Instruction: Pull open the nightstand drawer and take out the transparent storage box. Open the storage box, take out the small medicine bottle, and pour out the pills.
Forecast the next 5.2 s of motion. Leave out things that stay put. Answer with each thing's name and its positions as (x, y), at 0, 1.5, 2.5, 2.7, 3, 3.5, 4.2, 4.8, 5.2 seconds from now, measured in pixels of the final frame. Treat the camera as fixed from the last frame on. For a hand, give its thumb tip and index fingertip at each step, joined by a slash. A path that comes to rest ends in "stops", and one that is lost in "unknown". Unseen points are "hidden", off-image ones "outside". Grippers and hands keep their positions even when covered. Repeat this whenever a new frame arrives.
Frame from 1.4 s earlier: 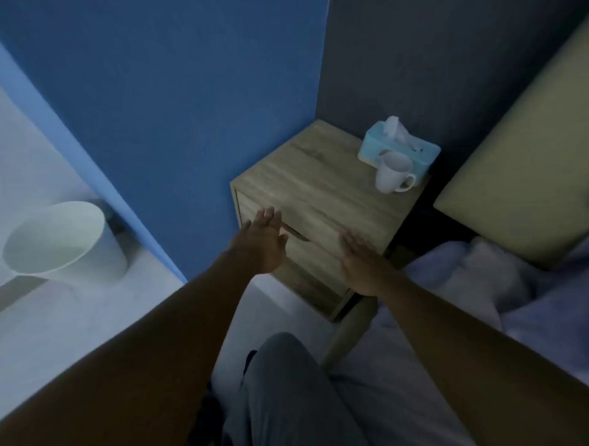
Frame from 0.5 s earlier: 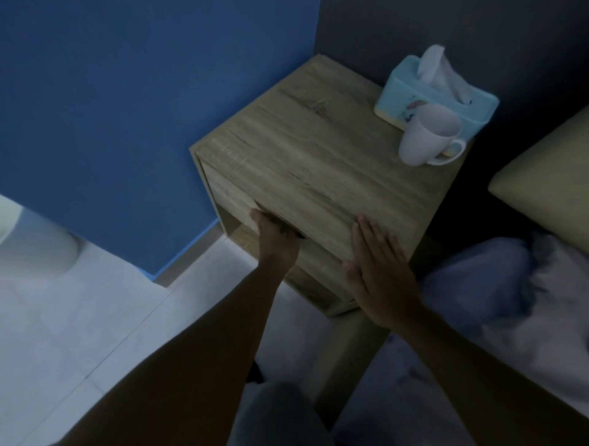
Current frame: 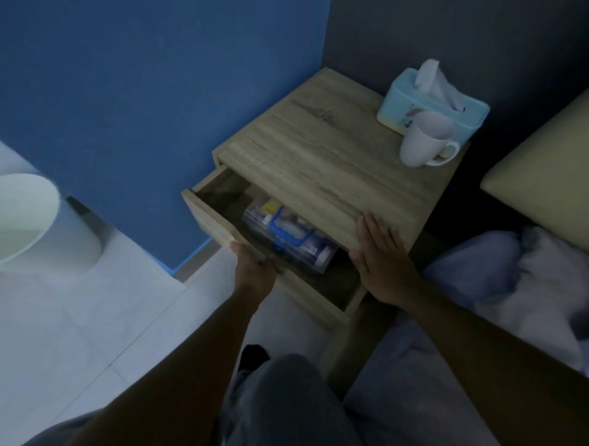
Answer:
wooden nightstand drawer: (267, 257) (238, 312) stops
clear storage box with blue handle: (289, 235) (264, 263) (279, 144) (283, 138) (280, 140) (276, 134) (276, 132) (281, 139) (281, 140)
left hand: (275, 257)/(240, 232) (234, 245)/(225, 231) (245, 113)/(233, 129) (249, 110)/(238, 122) (244, 112)/(235, 121) (272, 147)/(258, 152) (245, 170)/(235, 133) (241, 169)/(239, 127) (241, 166)/(239, 125)
right hand: (353, 250)/(363, 218) (300, 269)/(321, 251) (343, 130)/(336, 128) (340, 123)/(335, 127) (336, 118)/(338, 121) (299, 168)/(326, 114) (303, 155)/(318, 104) (352, 86)/(367, 57) (355, 110)/(364, 89)

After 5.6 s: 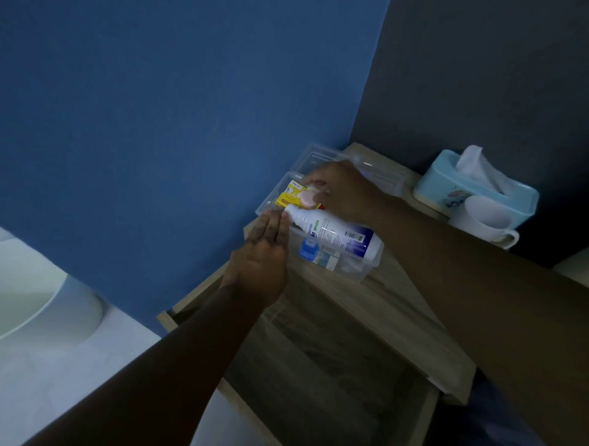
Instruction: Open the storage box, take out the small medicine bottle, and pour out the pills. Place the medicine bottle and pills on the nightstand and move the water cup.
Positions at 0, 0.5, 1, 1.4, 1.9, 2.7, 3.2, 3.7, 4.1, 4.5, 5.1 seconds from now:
small clear pill jar: (308, 200) (312, 197) (373, 199) (478, 225) (500, 236) (468, 273) (418, 292) (410, 301) stops
round pink jar cap: (309, 197) (314, 195) (389, 193) (512, 222) (551, 236) (551, 265) (458, 314) (446, 322) stops
left hand: (280, 250)/(282, 207) (279, 250)/(281, 207) (355, 200)/(369, 207) (458, 201)/(498, 228) (475, 211)/(511, 235) (468, 274)/(466, 256) (433, 299)/(425, 281) (427, 319)/(412, 280) (389, 341)/(385, 301) (387, 339)/(389, 297) (390, 340)/(389, 296)
right hand: (314, 196)/(303, 182) (319, 201)/(309, 183) (391, 203)/(382, 180) (523, 228)/(492, 197) (531, 246)/(501, 197) (525, 278)/(535, 257) (452, 314)/(448, 305) (451, 335)/(460, 298) (487, 314)/(482, 284) (483, 231)/(520, 200) (464, 231)/(499, 210)

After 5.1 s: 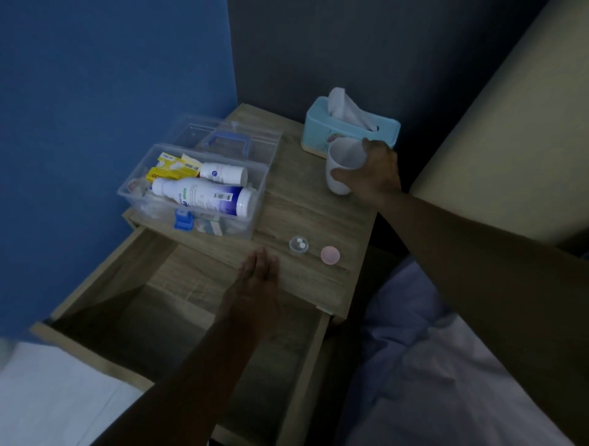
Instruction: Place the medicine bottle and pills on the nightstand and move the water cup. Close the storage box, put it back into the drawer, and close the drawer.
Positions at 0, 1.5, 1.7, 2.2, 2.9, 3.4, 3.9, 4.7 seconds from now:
clear storage box with blue handle: (196, 191) (196, 191) (196, 191) (195, 190) (182, 188) (187, 188) (187, 189) (179, 188)
white mug: (344, 166) (328, 204) stops
left hand: (279, 284)/(274, 246) (152, 253)/(142, 210) (151, 239)/(127, 185) (155, 250)/(139, 191) (150, 233)/(121, 166) (182, 228)/(156, 175) (174, 202)/(157, 169) (182, 200)/(157, 181)
right hand: (332, 171)/(360, 145) (246, 183)/(248, 158) (234, 146)/(260, 132) (261, 91)/(262, 115) (231, 215)/(228, 187) (235, 212)/(230, 186) (238, 214)/(230, 186) (217, 189)/(225, 187)

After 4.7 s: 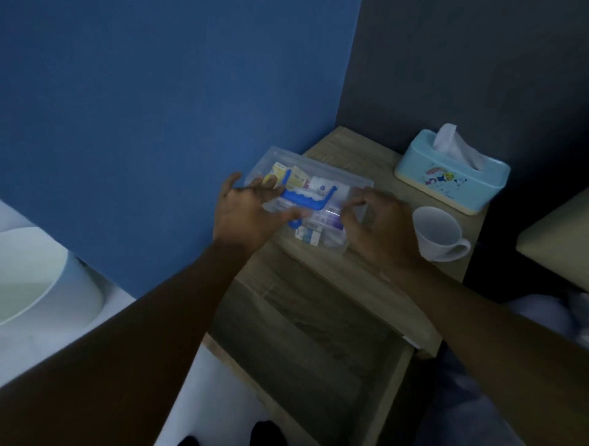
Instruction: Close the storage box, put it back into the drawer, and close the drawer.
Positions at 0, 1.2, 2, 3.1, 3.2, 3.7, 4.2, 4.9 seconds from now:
wooden nightstand drawer: (235, 368) (235, 368) (235, 368) (247, 377) (250, 373) (284, 331) (305, 297) (316, 298)
clear storage box with blue handle: (307, 197) (294, 309) (291, 324) (287, 327) (287, 327) (287, 327) hidden hidden
left hand: (305, 208)/(280, 187) (248, 266)/(230, 274) (259, 295)/(248, 291) (243, 360)/(216, 334) (245, 356)/(219, 331) (281, 313)/(249, 292) (308, 275)/(273, 262) (292, 277)/(288, 253)
right hand: (343, 204)/(345, 203) (361, 317)/(366, 308) (333, 338)/(350, 326) (375, 341)/(383, 301) (375, 342)/(384, 304) (383, 334)/(381, 303) (388, 334)/(379, 305) (393, 346)/(379, 303)

